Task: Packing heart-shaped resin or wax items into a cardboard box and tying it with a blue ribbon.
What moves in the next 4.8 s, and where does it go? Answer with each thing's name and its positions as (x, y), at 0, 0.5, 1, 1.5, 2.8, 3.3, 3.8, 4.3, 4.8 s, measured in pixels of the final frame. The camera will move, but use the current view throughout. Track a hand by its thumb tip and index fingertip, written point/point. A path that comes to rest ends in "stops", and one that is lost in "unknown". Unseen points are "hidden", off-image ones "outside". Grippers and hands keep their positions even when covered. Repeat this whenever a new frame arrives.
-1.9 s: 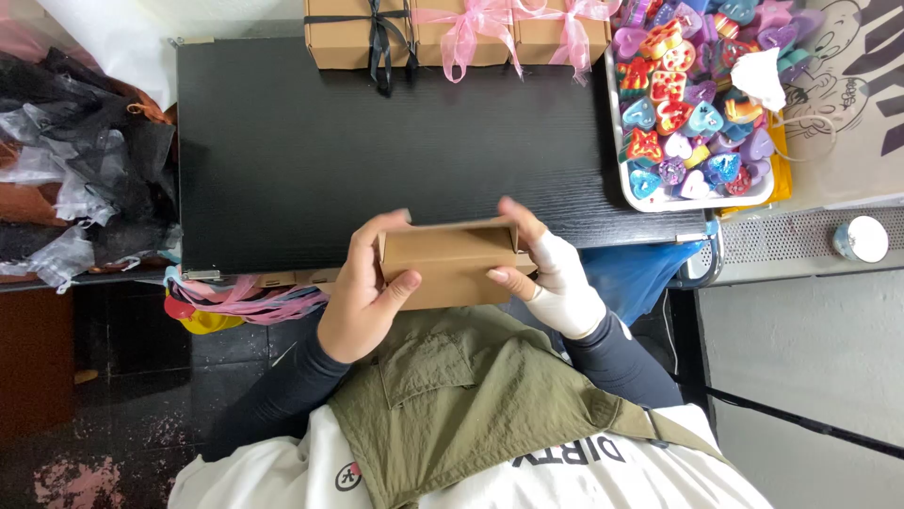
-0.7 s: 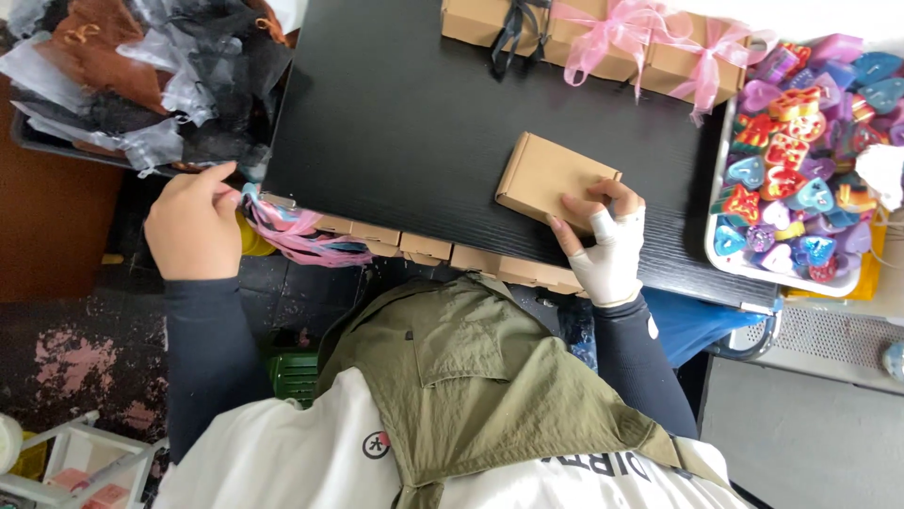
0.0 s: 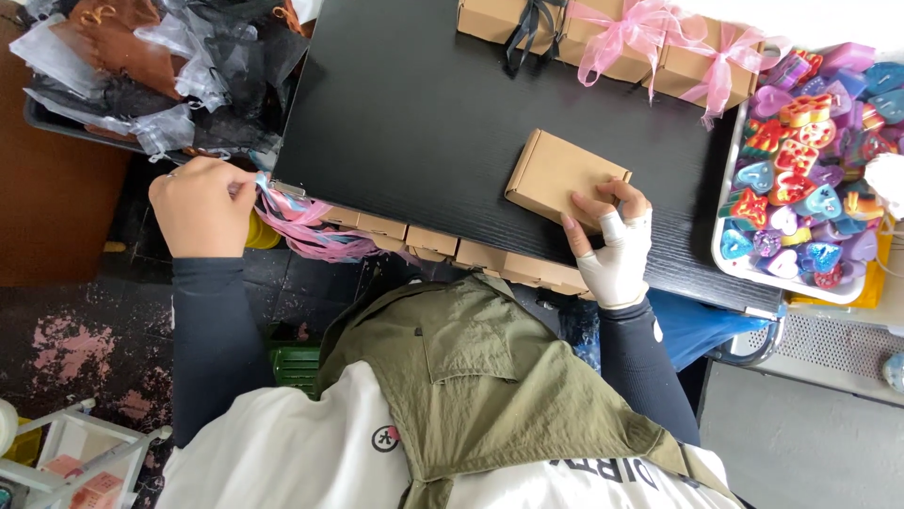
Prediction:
small brown cardboard box: (566, 182) (567, 182) (568, 181) (568, 179) (571, 180) (587, 184) stops
light blue satin ribbon: hidden hidden hidden (259, 177) (292, 188) (378, 210) (565, 273) (565, 283) (543, 272)
left hand: (252, 181)/(248, 184) (254, 179)/(249, 169) (245, 184)/(238, 190) (256, 179)/(245, 181) (289, 186)/(270, 183) (506, 283)/(533, 243) (448, 248)/(456, 235) (412, 253)/(414, 265) (375, 265)/(396, 263)
right hand: (565, 219)/(579, 201) (563, 220)/(579, 202) (565, 221)/(580, 202) (565, 219)/(580, 202) (565, 230)/(584, 210) (516, 294)/(501, 267) (676, 320)/(678, 300) (696, 347)/(702, 312) (772, 295)/(739, 312)

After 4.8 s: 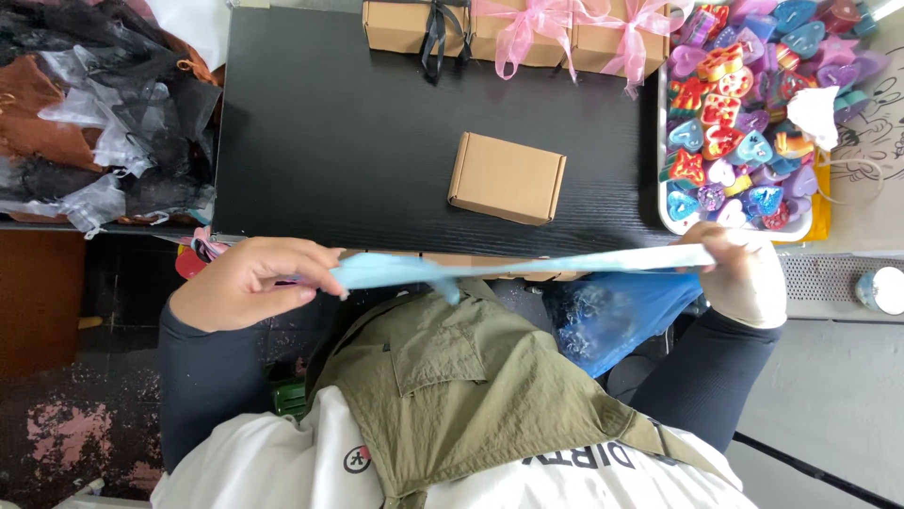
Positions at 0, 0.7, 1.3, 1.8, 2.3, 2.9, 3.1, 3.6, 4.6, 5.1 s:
small brown cardboard box: (507, 178) (507, 175) (434, 206) (432, 256) (443, 224) (448, 212) (448, 212) (448, 222) (445, 222) (466, 217)
light blue satin ribbon: (487, 267) (451, 260) (480, 272) (494, 267) (510, 226) (482, 234) (561, 230) (521, 224) (545, 236) (492, 238)
left hand: (315, 297)/(335, 291) (394, 274)/(422, 267) (417, 213)/(434, 218) (411, 239)/(428, 205) (440, 209)/(390, 155) (503, 264)/(473, 122) (518, 316)/(543, 170) (472, 283)/(515, 173) (474, 279)/(504, 209) (517, 245)/(537, 190)
right hand: (717, 242)/(691, 265) (518, 223)/(534, 137) (444, 270)/(496, 197) (507, 262)/(487, 271) (544, 219)/(545, 238) (492, 268)/(507, 195) (503, 233)/(493, 197) (551, 194)/(520, 195) (657, 264)/(664, 185) (433, 353)/(393, 336)

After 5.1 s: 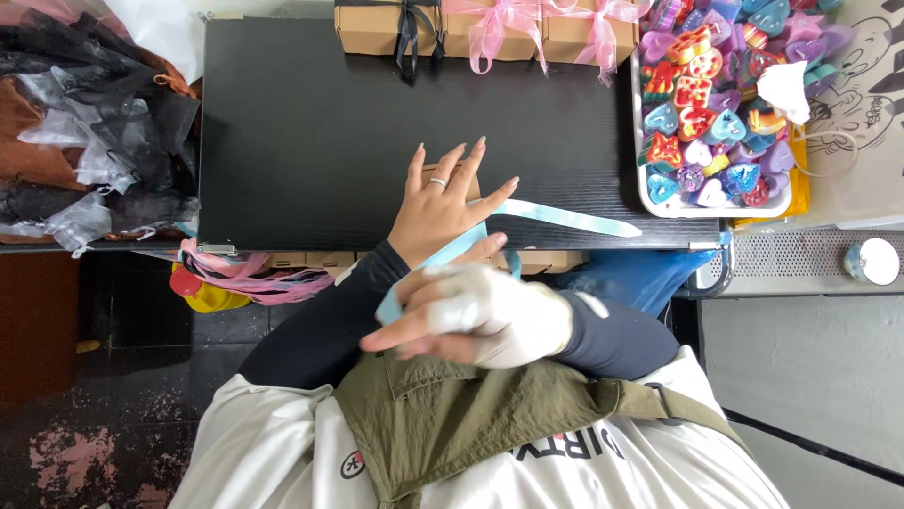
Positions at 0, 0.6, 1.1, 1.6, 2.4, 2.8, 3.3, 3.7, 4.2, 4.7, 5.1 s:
small brown cardboard box: (449, 215) (467, 225) (471, 234) (477, 229) (486, 229) (489, 234) (570, 182) (494, 221) (465, 226) (459, 208) (468, 210)
light blue satin ribbon: (473, 233) (471, 248) (461, 225) (467, 238) (486, 245) (505, 247) (554, 205) (505, 242) (466, 251) (461, 223) (468, 219)
left hand: (502, 239)/(517, 183) (483, 210)/(474, 144) (448, 214)/(433, 148) (439, 222)/(453, 169) (409, 222)/(408, 173) (415, 250)/(414, 246) (492, 289)/(492, 291) (433, 242)/(438, 204) (439, 241)/(424, 195) (441, 212)/(409, 164) (455, 215)/(416, 161)
right hand: (417, 352)/(374, 337) (488, 177)/(497, 161) (471, 192)/(477, 185) (490, 260)/(534, 262) (529, 249)/(532, 273) (549, 241)/(544, 272) (558, 245)/(522, 226) (562, 240)/(549, 260) (513, 249)/(531, 248) (504, 219)/(525, 224) (511, 198)/(524, 214)

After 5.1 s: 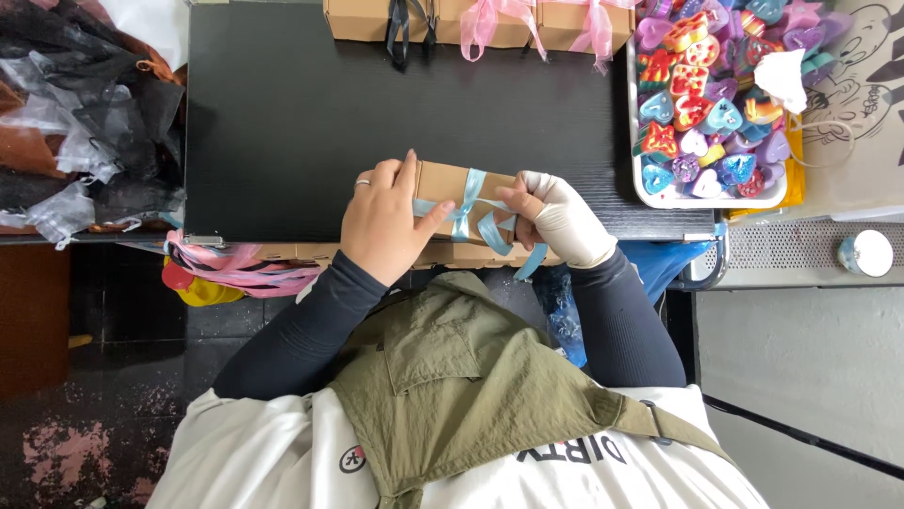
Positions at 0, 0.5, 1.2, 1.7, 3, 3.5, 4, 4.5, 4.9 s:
small brown cardboard box: (463, 202) (463, 201) (462, 203) (464, 202) (470, 213) (479, 205) (481, 205) (485, 201) (455, 192)
light blue satin ribbon: (463, 212) (468, 205) (449, 200) (468, 205) (481, 185) (482, 186) (480, 193) (486, 212) (448, 202)
left hand: (449, 207)/(410, 152) (491, 274)/(487, 240) (350, 124)/(344, 113) (464, 209)/(452, 180) (489, 220)/(465, 217) (483, 203)/(468, 208) (489, 208)/(465, 214) (504, 212)/(465, 205) (455, 228)/(448, 170)
right hand: (507, 190)/(520, 207) (507, 191)/(517, 208) (509, 187)/(514, 209) (510, 192)/(499, 206) (512, 168)/(529, 153) (483, 235)/(487, 213) (494, 272)/(503, 267) (632, 251)/(593, 244) (498, 264)/(496, 250)

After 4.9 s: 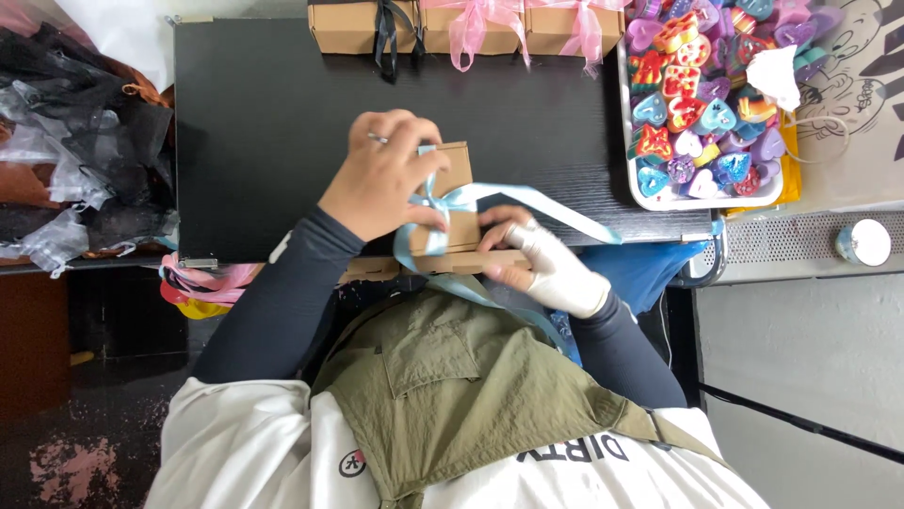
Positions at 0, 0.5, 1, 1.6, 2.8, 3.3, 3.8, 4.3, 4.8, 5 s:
small brown cardboard box: (442, 198) (439, 198) (439, 198) (454, 197) (450, 198) (452, 201) (455, 202) (464, 208) (463, 218) (459, 218)
light blue satin ribbon: (438, 206) (431, 203) (439, 203) (433, 200) (430, 201) (431, 205) (442, 203) (450, 220) (462, 232) (457, 233)
left hand: (446, 232)/(437, 175) (405, 218)/(383, 221) (397, 206)/(382, 224) (373, 219)/(352, 217) (369, 237)/(384, 263) (402, 261)/(417, 243) (442, 207)/(445, 167) (444, 209)/(421, 199) (456, 227)/(468, 213) (450, 219)/(480, 187)
right hand: (489, 267)/(488, 253) (467, 192)/(481, 144) (475, 197)/(469, 167) (487, 214)/(451, 195) (473, 217)/(445, 200) (474, 219)/(448, 203) (482, 223)/(463, 215) (487, 201)/(497, 180) (508, 210)/(521, 222) (495, 174)/(495, 191)

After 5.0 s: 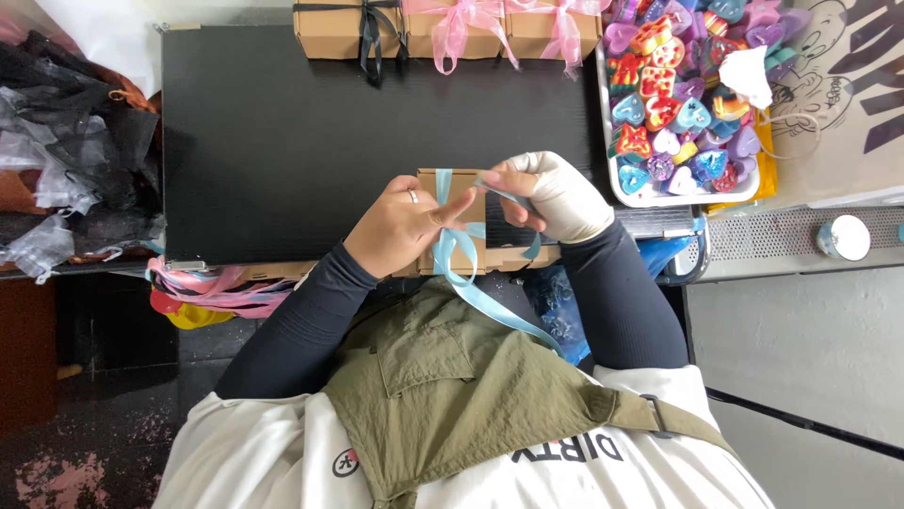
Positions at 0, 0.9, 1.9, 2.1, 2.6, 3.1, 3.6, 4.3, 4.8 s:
small brown cardboard box: (452, 221) (443, 227) (443, 227) (443, 227) (443, 227) (443, 227) (433, 218) (232, 43) (243, 23)
light blue satin ribbon: (452, 236) (444, 227) (434, 231) (439, 228) (448, 226) (446, 231) (426, 228) (235, 41) (248, 10)
left hand: (445, 222)/(473, 190) (434, 220)/(438, 211) (407, 227)/(383, 188) (383, 229)/(354, 198) (395, 227)/(370, 201) (397, 233)/(379, 207) (442, 289)/(426, 182) (293, 81)/(222, 26) (292, 57)/outside
right hand: (488, 177)/(489, 194) (466, 232)/(475, 221) (485, 230)/(504, 229) (501, 231)/(517, 229) (543, 210)/(543, 224) (525, 214)/(541, 211) (555, 197)/(555, 164) (539, 195)/(538, 181) (558, 203)/(557, 187)

